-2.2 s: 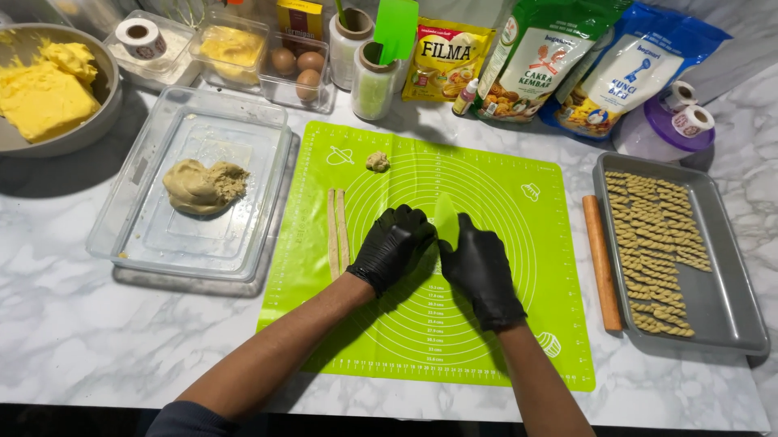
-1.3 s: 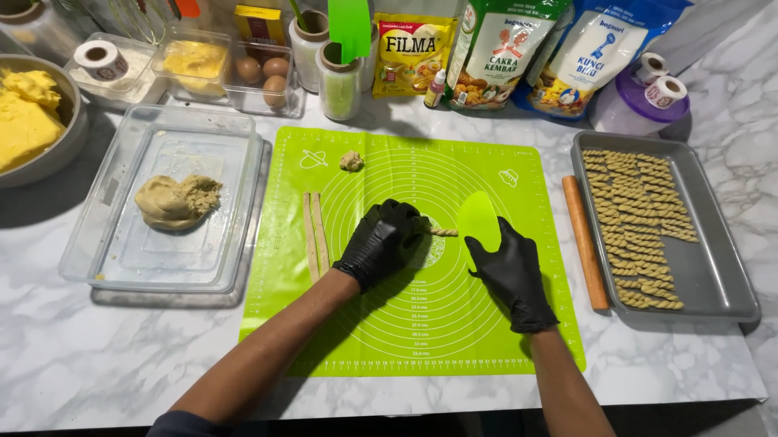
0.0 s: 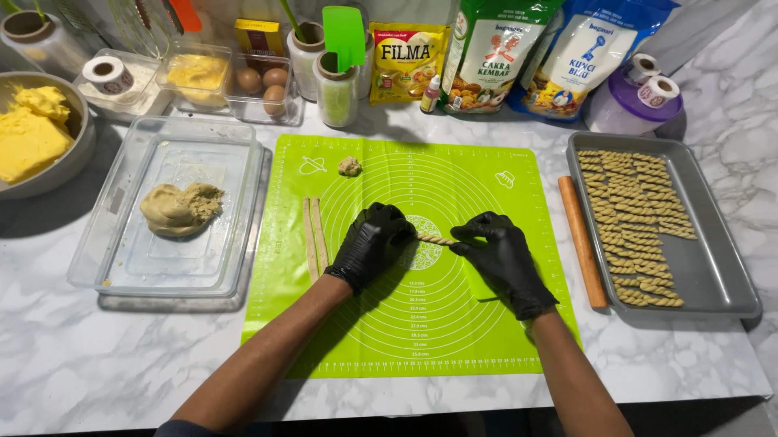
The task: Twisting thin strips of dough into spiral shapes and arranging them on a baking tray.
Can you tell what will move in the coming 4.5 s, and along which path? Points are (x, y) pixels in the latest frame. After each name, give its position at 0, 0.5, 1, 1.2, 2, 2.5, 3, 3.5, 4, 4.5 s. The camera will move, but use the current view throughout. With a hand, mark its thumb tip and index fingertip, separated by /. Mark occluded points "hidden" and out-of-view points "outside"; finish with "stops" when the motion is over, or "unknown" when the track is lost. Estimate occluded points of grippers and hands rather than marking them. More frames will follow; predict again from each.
green plastic dough scraper: (483, 277) (483, 277) (483, 277) (483, 277) (483, 277) (483, 277) (483, 277) (483, 277) (468, 277) (523, 269)
short twisted dough piece: (434, 240) (471, 233) (687, 244) (686, 243) stops
tiny dough scrap: hidden hidden (392, 235) (392, 235) (392, 235) (376, 212) (361, 189) (347, 168) hidden hidden
left hand: (413, 238)/(408, 230) (445, 231)/(445, 230) (662, 240)/(657, 239) (661, 240)/(655, 239) (665, 236)/(659, 220) (530, 208)/(535, 206) (332, 184)/(334, 179) (319, 199)/(327, 191) (308, 197)/(313, 194) (331, 208)/(336, 198)
right hand: (449, 248)/(449, 238) (489, 239)/(492, 233) (700, 247)/(708, 242) (711, 250)/(712, 247) (702, 249)/(706, 251) (623, 231)/(623, 225) (388, 234)/(380, 225) (349, 171)/(342, 162) (448, 282)/(456, 244) (497, 287)/(507, 256)

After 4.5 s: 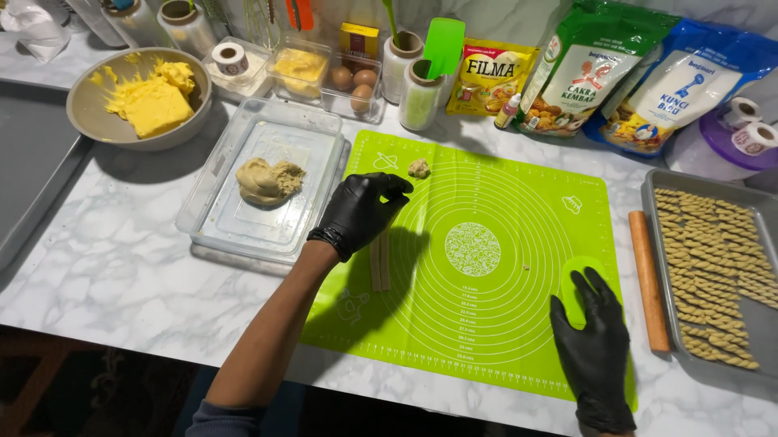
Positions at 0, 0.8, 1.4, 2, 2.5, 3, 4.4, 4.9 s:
long thin dough strip: (384, 249) (533, 225) (480, 231) (511, 238) (497, 239) (509, 239) stops
left hand: (404, 198)/(410, 190) (563, 198)/(569, 189) (525, 183)/(524, 180) (511, 198)/(515, 189) (458, 218)/(460, 211) (463, 229)/(464, 219) (465, 227)/(469, 221) (458, 234)/(467, 224)
right hand: (552, 303)/(568, 274) (511, 254)/(509, 250) (479, 209)/(473, 207) (536, 261)/(526, 255) (542, 245)/(545, 266) (555, 239)/(559, 258) (477, 234)/(478, 228) (479, 231)/(474, 227)

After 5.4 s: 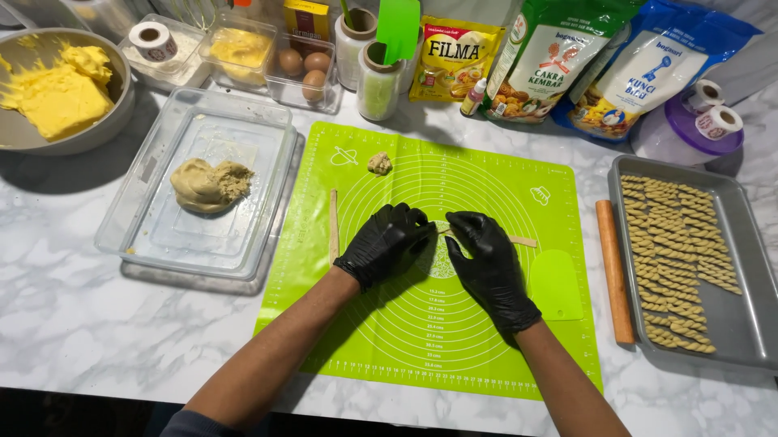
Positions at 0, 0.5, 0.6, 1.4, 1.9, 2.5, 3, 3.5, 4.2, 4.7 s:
long thin dough strip: (477, 235) (484, 237) (470, 236) (472, 236) (480, 238) (489, 238) (500, 236) (501, 239) (485, 239) (487, 239)
left hand: (428, 242)/(431, 225) (451, 242)/(449, 227) (444, 247)/(448, 234) (456, 259)/(465, 238) (463, 258)/(467, 239) (474, 255)/(481, 227) (484, 261)/(492, 230) (488, 262)/(501, 232) (502, 262)/(513, 233) (523, 259)/(523, 225)
right hand: (446, 238)/(445, 223) (455, 237)/(456, 226) (457, 238)/(462, 222) (476, 239)/(473, 234) (491, 239)/(486, 234) (499, 242)/(494, 231) (506, 247)/(501, 233) (510, 244)/(506, 236) (519, 243)/(515, 234) (528, 246)/(527, 235)

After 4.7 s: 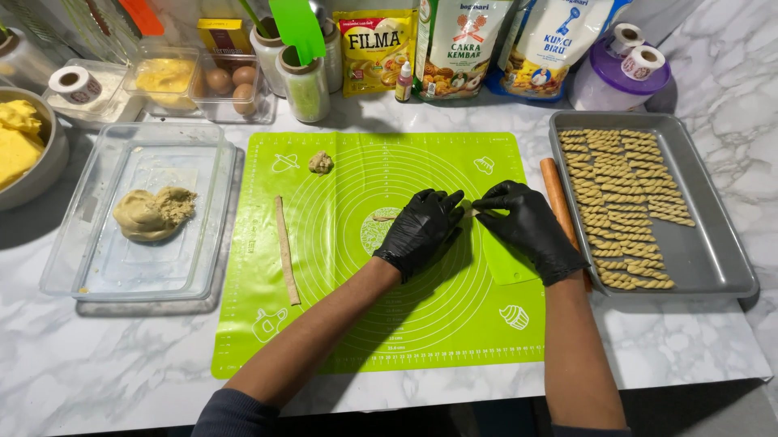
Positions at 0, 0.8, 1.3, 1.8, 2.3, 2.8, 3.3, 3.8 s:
long thin dough strip: (438, 216) (436, 216) (433, 218) (436, 216) (441, 229) (432, 264) (428, 287) (433, 289)
left hand: (475, 229)/(469, 196) (474, 235)/(475, 212) (476, 246)/(483, 217) (469, 243)/(476, 203) (435, 274)/(439, 221) (422, 338)/(433, 276) (390, 351)/(404, 300) (379, 271)/(381, 267)
right hand: (476, 215)/(475, 205) (488, 221)/(481, 209) (489, 230)/(489, 207) (504, 246)/(515, 212) (441, 268)/(452, 223) (426, 310)/(441, 258) (454, 345)/(463, 296) (485, 284)/(487, 274)

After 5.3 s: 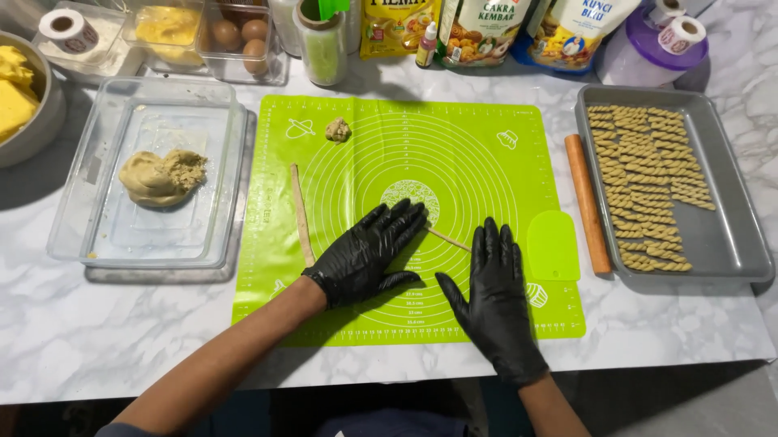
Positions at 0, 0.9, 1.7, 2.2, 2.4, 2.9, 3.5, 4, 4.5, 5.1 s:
long thin dough strip: (446, 239) (427, 252) (412, 238) (432, 258) (428, 253) (435, 242) (449, 220) (459, 202) (444, 226) (440, 220)
left hand: (419, 274)/(426, 215) (390, 229)/(390, 219) (399, 242)/(415, 225) (398, 239)/(405, 216) (378, 232)/(380, 223) (409, 216)/(413, 214) (447, 211)/(449, 203) (463, 183)/(463, 168) (418, 214)/(417, 208) (416, 205)/(410, 202)
right hand: (441, 275)/(478, 226) (450, 304)/(467, 266) (410, 259)/(412, 234) (460, 292)/(468, 269) (477, 301)/(481, 288) (486, 248)/(487, 236) (462, 209)/(464, 197) (436, 220)/(465, 178) (455, 231)/(461, 215) (459, 170)/(468, 161)

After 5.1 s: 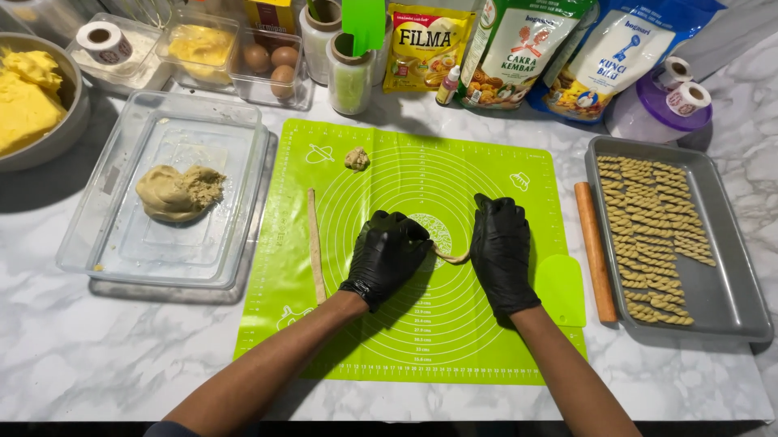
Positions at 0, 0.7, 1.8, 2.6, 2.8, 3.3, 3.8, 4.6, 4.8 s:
green plastic dough scraper: (560, 290) (560, 290) (560, 290) (558, 290) (551, 295) (509, 251) (484, 237) (440, 205) (437, 217)
long thin dough strip: (452, 259) (444, 222) (446, 217) hidden hidden hidden hidden hidden hidden
left hand: (430, 243)/(424, 239) (428, 235)/(424, 228) (416, 231)/(416, 223) (461, 218)/(457, 212) (459, 222)/(451, 214) (463, 225)/(453, 220) (463, 226)/(452, 215) (416, 224)/(415, 209) (415, 218)/(414, 210)
right hand: (474, 211)/(483, 203) (471, 175)/(467, 163) (475, 169)/(474, 167) (535, 293)/(587, 288) (528, 300)/(575, 295) (489, 258)/(519, 242) (472, 244)/(495, 208) (433, 212)/(451, 163) (430, 229)/(444, 178)

